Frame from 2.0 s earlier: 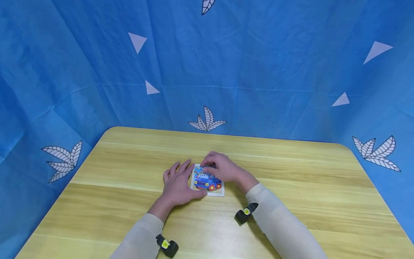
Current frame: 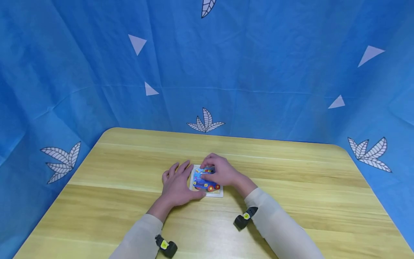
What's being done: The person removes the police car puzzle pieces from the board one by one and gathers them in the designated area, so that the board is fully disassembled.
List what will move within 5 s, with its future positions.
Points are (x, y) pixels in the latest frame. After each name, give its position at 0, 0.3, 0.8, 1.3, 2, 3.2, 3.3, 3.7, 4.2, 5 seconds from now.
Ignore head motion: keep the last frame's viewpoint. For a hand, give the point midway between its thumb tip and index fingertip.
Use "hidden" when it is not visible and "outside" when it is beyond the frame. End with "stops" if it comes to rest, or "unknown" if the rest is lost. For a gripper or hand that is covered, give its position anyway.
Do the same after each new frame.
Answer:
light blue corner puzzle piece: (199, 172) (208, 171) (217, 172) (227, 170) (231, 169) (236, 168) stops
right hand: (203, 172) (208, 170) (219, 171) (231, 169) (234, 167) (239, 167) (239, 167) (237, 165) (223, 171) (207, 173)

